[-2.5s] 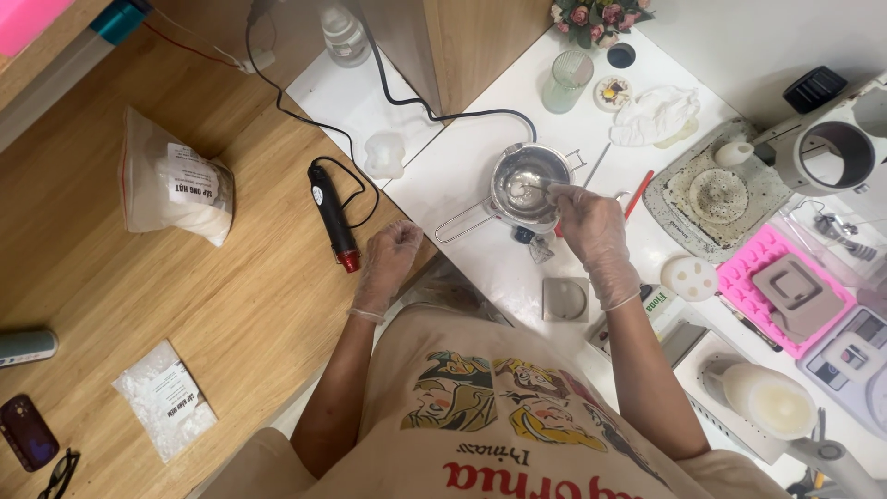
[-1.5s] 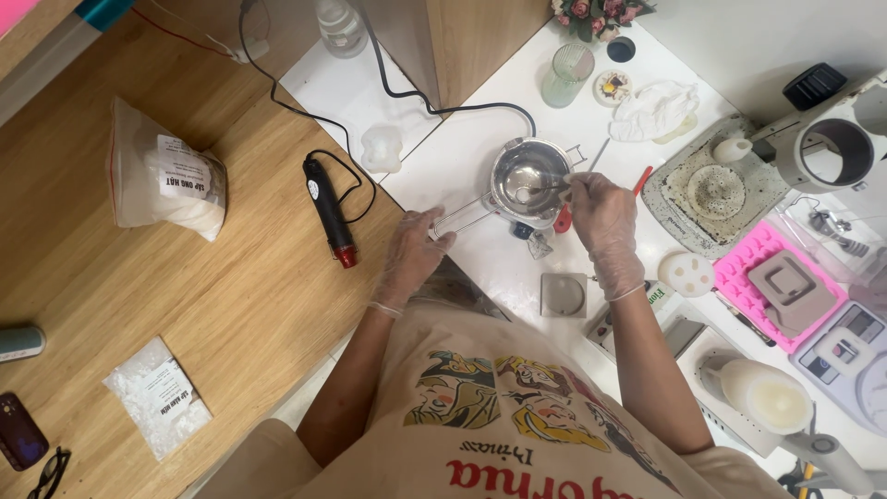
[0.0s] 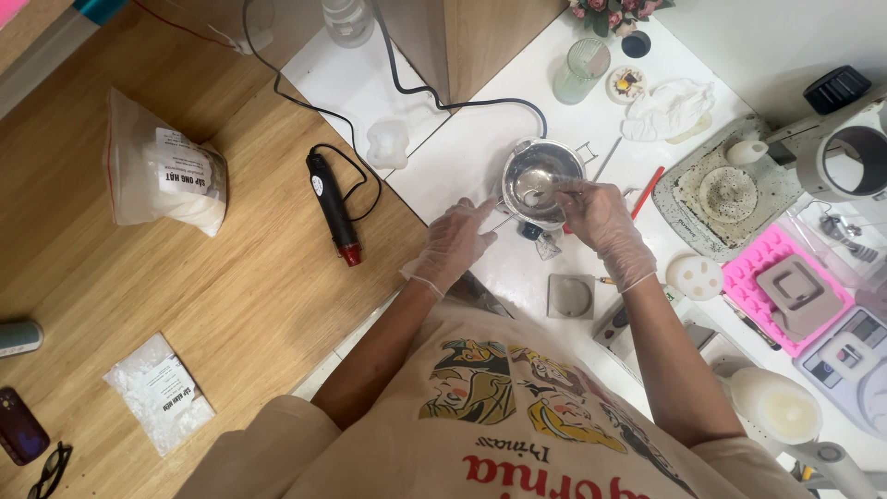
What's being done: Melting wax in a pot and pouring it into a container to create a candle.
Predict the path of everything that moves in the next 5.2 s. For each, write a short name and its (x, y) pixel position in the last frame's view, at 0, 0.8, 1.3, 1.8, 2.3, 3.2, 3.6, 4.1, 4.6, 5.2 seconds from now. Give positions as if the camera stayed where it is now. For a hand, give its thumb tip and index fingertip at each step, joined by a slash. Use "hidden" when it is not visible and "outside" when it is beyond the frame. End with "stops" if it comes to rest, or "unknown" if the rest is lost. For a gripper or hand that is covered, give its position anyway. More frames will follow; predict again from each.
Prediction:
steel melting pot with wire handle: (542, 183) (544, 183) (546, 183) (542, 181) (559, 185) (551, 178) (558, 178) (563, 187) (569, 189) (571, 190)
long gold stirring spoon: (557, 193) (552, 192) (556, 191) (581, 196) (578, 206) (576, 192) (574, 197) (567, 204) (577, 207) (590, 208)
left hand: (494, 238)/(492, 196) (493, 236)/(495, 197) (494, 236)/(496, 196) (503, 217)/(496, 232) (513, 218)/(500, 231) (502, 205)/(480, 190) (434, 209)/(427, 206) (457, 227)/(450, 218) (466, 233)/(455, 221) (468, 235)/(458, 223)
right hand: (558, 197)/(557, 189) (555, 198)/(554, 190) (554, 203)/(550, 199) (611, 202)/(602, 197) (594, 218)/(587, 207) (581, 201)/(576, 189) (587, 205)/(581, 195) (578, 214)/(573, 204) (588, 213)/(583, 207) (602, 210)/(594, 201)

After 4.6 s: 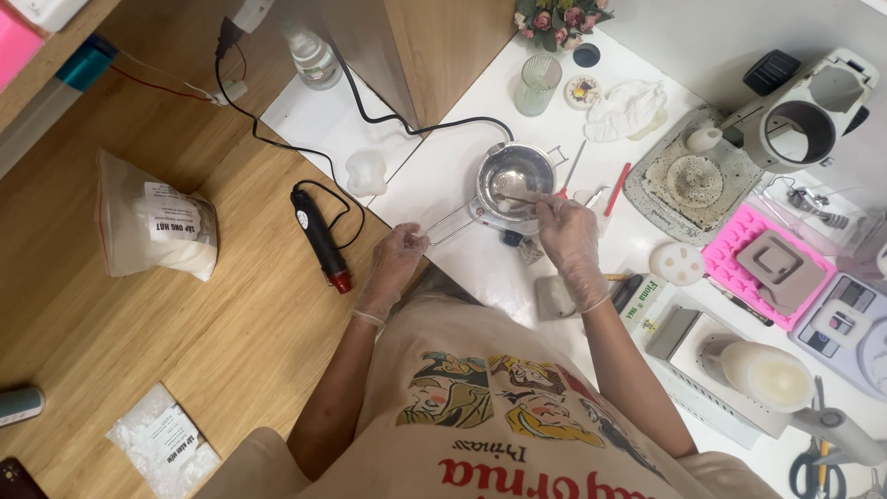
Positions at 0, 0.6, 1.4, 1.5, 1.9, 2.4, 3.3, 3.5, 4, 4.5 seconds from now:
long gold stirring spoon: (528, 200) (538, 199) (544, 191) (544, 193) (543, 191) (534, 189) (533, 195) (529, 199) (537, 199) (538, 192)
right hand: (538, 204)/(535, 199) (549, 199)/(542, 192) (554, 197)/(548, 191) (556, 197)/(550, 190) (551, 193)/(546, 190) (540, 191)/(535, 186) (538, 199)/(534, 194) (538, 203)/(535, 200) (552, 201)/(543, 200) (551, 192)/(543, 194)

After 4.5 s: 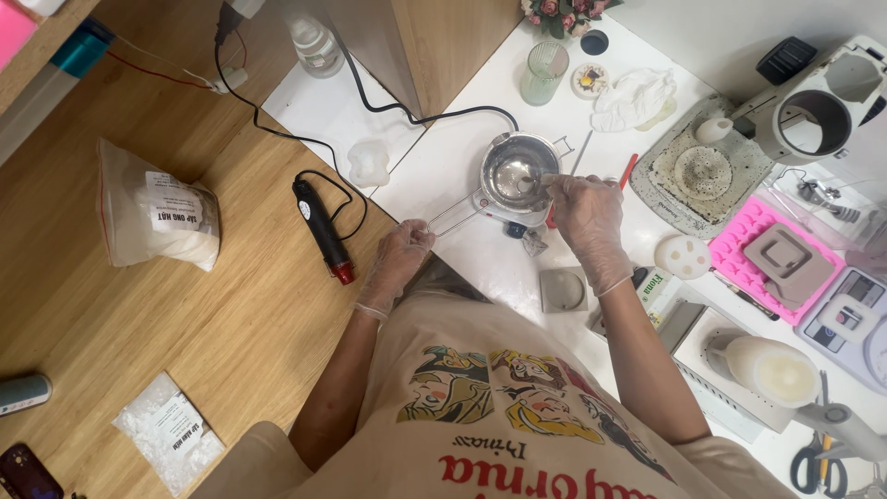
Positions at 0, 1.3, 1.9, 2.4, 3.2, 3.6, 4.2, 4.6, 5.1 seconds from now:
long gold stirring spoon: (541, 183) (540, 186) (534, 188) (537, 174) (536, 178) (535, 183) (530, 167) (526, 161) (527, 172)
left hand: (434, 237)/(426, 228) (432, 236)/(424, 227) (433, 236)/(425, 227) (431, 236)/(422, 229) (431, 235)/(422, 228) (431, 235)/(422, 227) (432, 227)/(432, 213) (429, 221)/(435, 212) (430, 217)/(434, 209)
right hand: (553, 183)/(546, 185) (549, 185)/(545, 186) (539, 191)/(536, 186) (544, 177)/(538, 177) (539, 189)/(532, 184) (543, 194)/(536, 187) (537, 169)/(533, 161) (540, 159)/(534, 155) (542, 173)/(534, 168)

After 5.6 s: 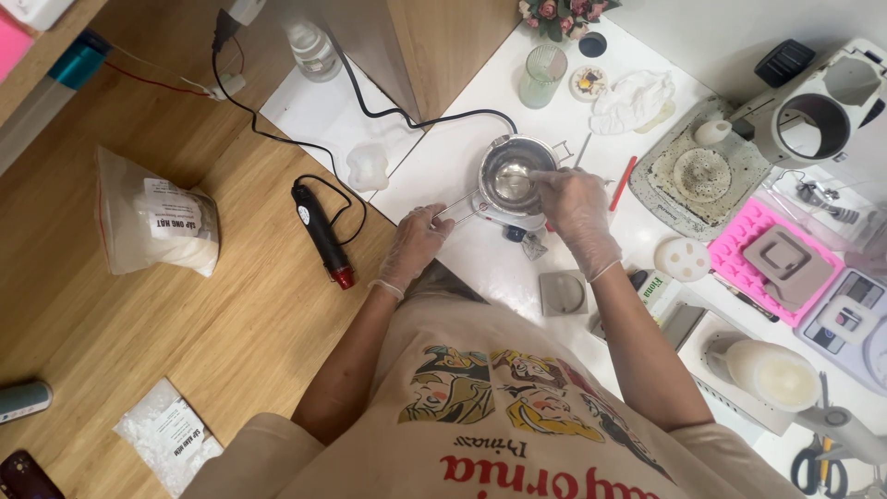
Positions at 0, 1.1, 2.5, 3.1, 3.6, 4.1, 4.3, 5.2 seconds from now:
steel melting pot with wire handle: (518, 175) (598, 198) outside outside outside outside outside outside
long gold stirring spoon: (531, 175) (648, 262) outside outside outside outside outside outside
left hand: (452, 221)/(443, 208) (535, 220)/(514, 233) (825, 421)/(797, 395) (826, 433)/(793, 400) (828, 435)/(798, 403) (828, 435)/(809, 404) (835, 438)/(813, 406) (851, 439)/(836, 411)
right hand: (542, 188)/(529, 178) (669, 291)/(669, 274) outside outside outside outside outside outside

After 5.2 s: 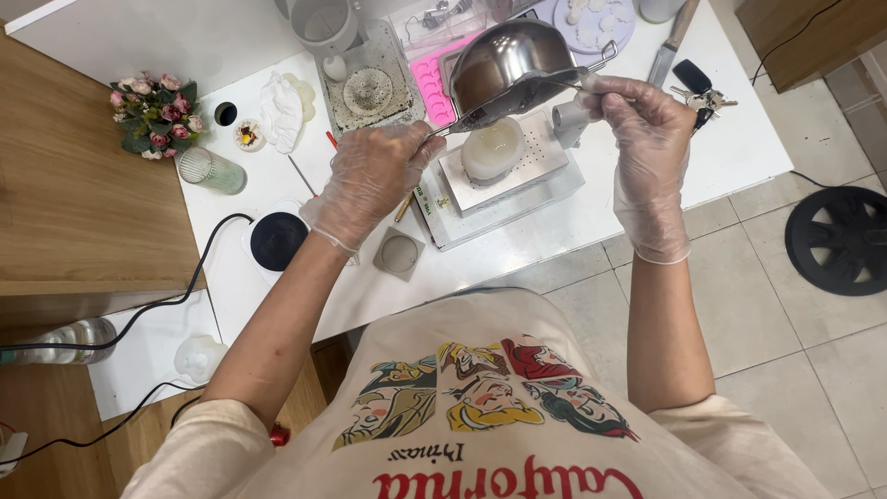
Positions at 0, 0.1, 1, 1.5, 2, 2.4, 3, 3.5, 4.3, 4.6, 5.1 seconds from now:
steel melting pot with wire handle: (513, 75) (512, 75) (487, 93) (489, 93) (480, 91) (461, 75) (455, 81) (344, 129) (233, 261) (224, 255) (220, 247)
long gold stirring spoon: (571, 85) (570, 85) (552, 97) (554, 99) (549, 100) (576, 126) (544, 127) (400, 148) (257, 243) stops
left hand: (443, 145)/(427, 139) (441, 147)/(425, 139) (420, 164)/(404, 158) (423, 164)/(405, 158) (422, 162)/(405, 160) (414, 156)/(399, 161) (412, 160)/(400, 163) (331, 210)/(340, 228) (252, 304)/(256, 320) (240, 302)/(248, 313) (223, 301)/(228, 307)
right hand: (604, 96)/(595, 83) (606, 95)/(596, 84) (579, 110)/(568, 98) (579, 109)/(569, 99) (581, 110)/(571, 100) (634, 118)/(617, 120) (593, 123)/(578, 119) (402, 127)/(380, 111) (342, 282)/(343, 264) (385, 276)/(392, 261) (416, 267)/(425, 252)

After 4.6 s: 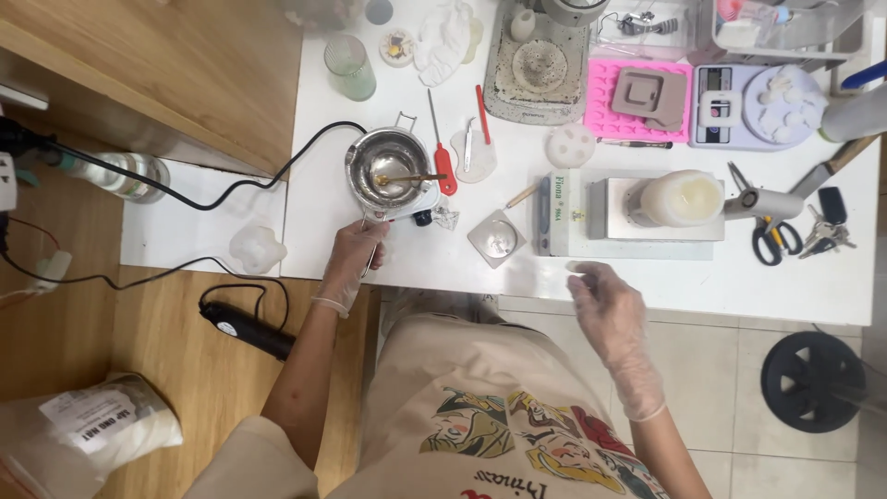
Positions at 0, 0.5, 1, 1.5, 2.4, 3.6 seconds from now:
steel melting pot with wire handle: (387, 169) (388, 159) (402, 154) stops
left hand: (384, 223)/(384, 237) (374, 215)/(366, 220) (557, 209)/(528, 143) (692, 238)/(672, 159) (688, 230)/(678, 157) (675, 237)/(648, 159)
right hand: (571, 280)/(580, 268) (607, 287)/(616, 276) (720, 262)/(758, 228) (700, 238)/(738, 183) (701, 237)/(741, 177) (719, 246)/(733, 214)

